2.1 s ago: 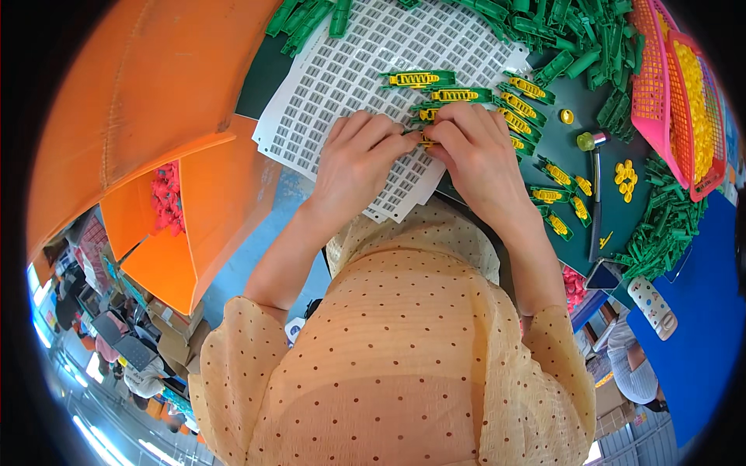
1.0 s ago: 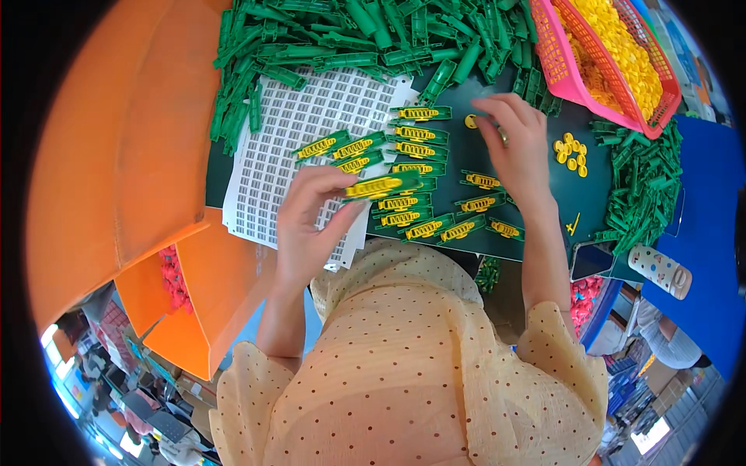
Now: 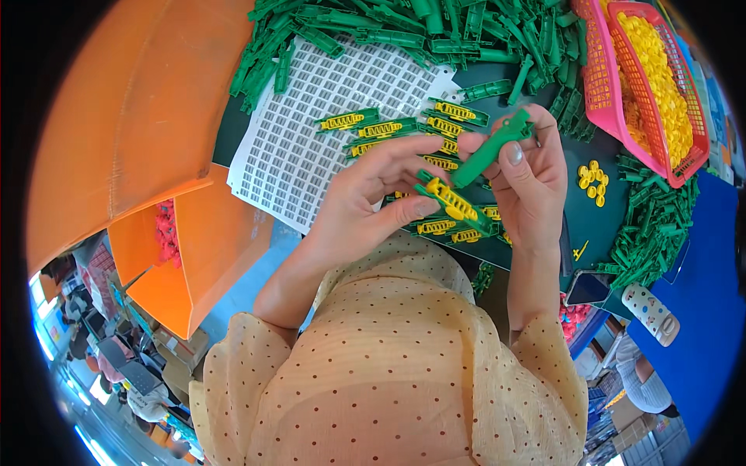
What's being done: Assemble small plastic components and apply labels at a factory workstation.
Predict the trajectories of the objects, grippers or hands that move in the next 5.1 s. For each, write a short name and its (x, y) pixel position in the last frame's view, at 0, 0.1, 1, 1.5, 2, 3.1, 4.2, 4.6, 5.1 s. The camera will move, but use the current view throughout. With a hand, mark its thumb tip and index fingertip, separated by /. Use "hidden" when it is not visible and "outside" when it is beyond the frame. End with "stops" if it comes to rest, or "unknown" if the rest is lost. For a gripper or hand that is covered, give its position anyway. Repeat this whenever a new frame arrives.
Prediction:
green plastic shell with yellow spring insert: (451, 200) (453, 211) (436, 177) (430, 185) (433, 179) (430, 176) (430, 173) (429, 171) (427, 197)
green plastic half-shell cover: (492, 149) (484, 150) (453, 156) (443, 173) (445, 166) (445, 164) (445, 163) (439, 173) (433, 218)
left hand: (429, 207)/(433, 140) (434, 211)/(442, 153) (414, 191)/(390, 116) (410, 185)/(382, 112) (414, 178)/(388, 105) (409, 178)/(383, 113) (413, 175)/(380, 111) (438, 207)/(431, 142) (448, 235)/(447, 180)
right hand: (510, 143)/(511, 93) (496, 148)/(508, 101) (470, 184)/(479, 142) (456, 205)/(462, 165) (459, 198)/(470, 160) (458, 203)/(465, 160) (455, 199)/(461, 159) (456, 194)/(467, 171) (458, 200)/(470, 190)

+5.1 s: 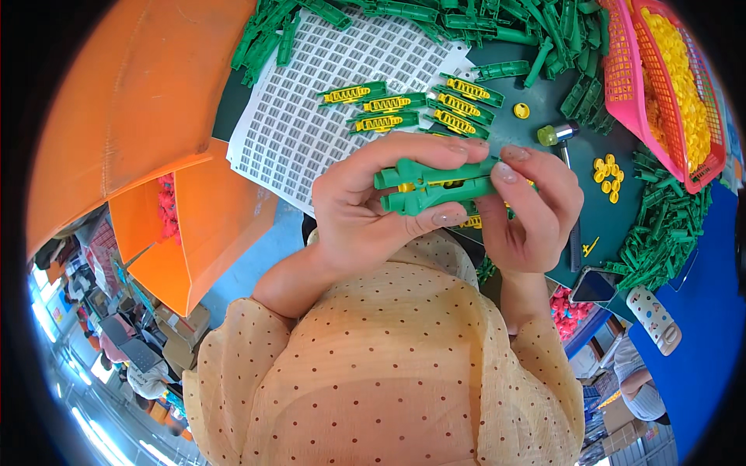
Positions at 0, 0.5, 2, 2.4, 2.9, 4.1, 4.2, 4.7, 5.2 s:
green plastic shell with yellow spring insert: (436, 175) (426, 146) (396, 172) (481, 213) (444, 189) (432, 158) (438, 168) (445, 187) (461, 190)
green plastic half-shell cover: (441, 198) (448, 158) hidden hidden hidden hidden hidden hidden hidden
green plastic half-shell cover: hidden hidden (648, 204) (491, 177) (487, 172) (453, 167) (452, 172) (447, 205) (463, 203)
left hand: (457, 219)/(459, 156) (446, 185)/(444, 126) (401, 183)/(398, 147) (490, 247)/(497, 182) (451, 223)/(465, 172) (453, 199)/(446, 140) (465, 203)/(464, 142) (457, 221)/(455, 160) (469, 216)/(481, 171)
right hand: (469, 181)/(484, 170) (453, 183)/(474, 144) (640, 209)/(649, 213) (501, 205)/(506, 189) (506, 206)/(503, 181) (461, 200)/(477, 182) (469, 193)/(486, 185) (459, 221)/(491, 195) (469, 235)/(510, 199)

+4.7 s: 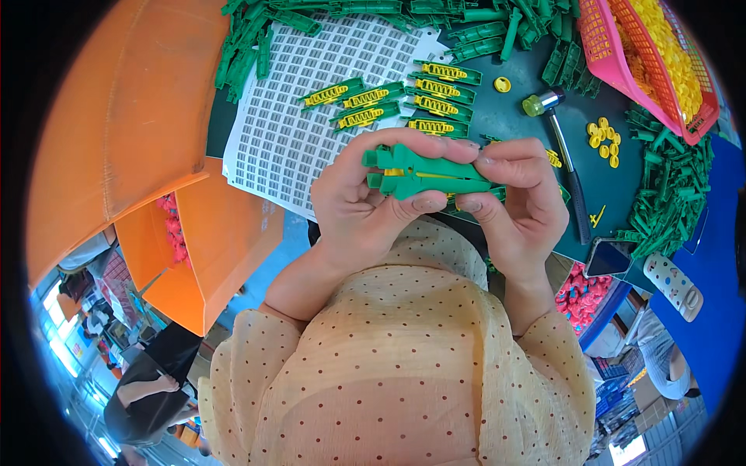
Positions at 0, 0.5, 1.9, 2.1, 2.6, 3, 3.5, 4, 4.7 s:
green plastic shell with yellow spring insert: (427, 167) (442, 167) (415, 138) (413, 136) (408, 135) (414, 139) (431, 189) (466, 200) (460, 191)
green plastic half-shell cover: (431, 184) (447, 179) (433, 148) (427, 145) (426, 134) (429, 146) (445, 189) (482, 197) (460, 183)
left hand: (441, 197)/(428, 136) (455, 192)/(458, 144) (430, 170)/(419, 120) (424, 168)/(417, 123) (418, 153)/(411, 119) (432, 165)/(419, 127) (457, 221)/(450, 163) (451, 219)/(457, 177) (440, 203)/(446, 158)
right hand: (449, 201)/(476, 169) (460, 213)/(494, 168) (455, 189)/(471, 146) (450, 185)/(459, 148) (440, 187)/(450, 146) (437, 185)/(453, 151) (441, 215)/(436, 157) (462, 220)/(463, 175) (479, 208)/(496, 159)

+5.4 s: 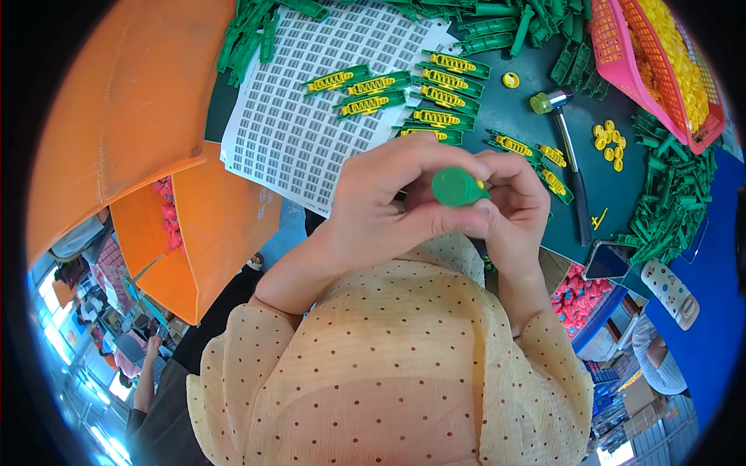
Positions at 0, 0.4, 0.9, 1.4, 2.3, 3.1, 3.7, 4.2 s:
green plastic shell with yellow spring insert: (458, 186) (412, 129) (457, 151) (476, 177) (465, 191) (476, 199) (474, 212) (453, 206)
green plastic half-shell cover: (453, 186) (407, 131) (459, 151) (479, 177) (466, 192) (476, 200) (474, 213) (453, 207)
round yellow plastic cap: (511, 80) (511, 80) (505, 85) (514, 171) (503, 193) (524, 201) (518, 214) (495, 212)
left hand: (471, 228)/(474, 169) (399, 119)/(432, 111) (462, 170)/(468, 143) (480, 195)/(486, 165) (486, 214)/(478, 191) (487, 231)/(496, 179) (482, 237)/(481, 193) (473, 226)/(474, 186)
right hand: (468, 214)/(474, 164) (521, 133)/(523, 118) (509, 100)/(510, 91) (477, 188)/(491, 148) (458, 230)/(477, 179) (508, 202)/(448, 165) (488, 252)/(471, 177) (463, 251)/(446, 173)

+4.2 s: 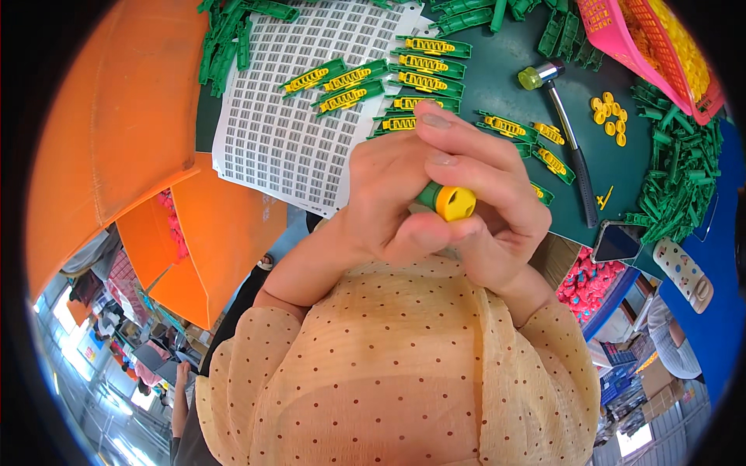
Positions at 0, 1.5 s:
green plastic shell with yellow spring insert: (432, 197) (502, 172)
green plastic half-shell cover: (432, 198) (503, 174)
round yellow plastic cap: (456, 204) (518, 152)
left hand: (455, 217)/(460, 173) (461, 129)/(501, 152)
right hand: (442, 246)/(419, 163) (474, 185)/(469, 130)

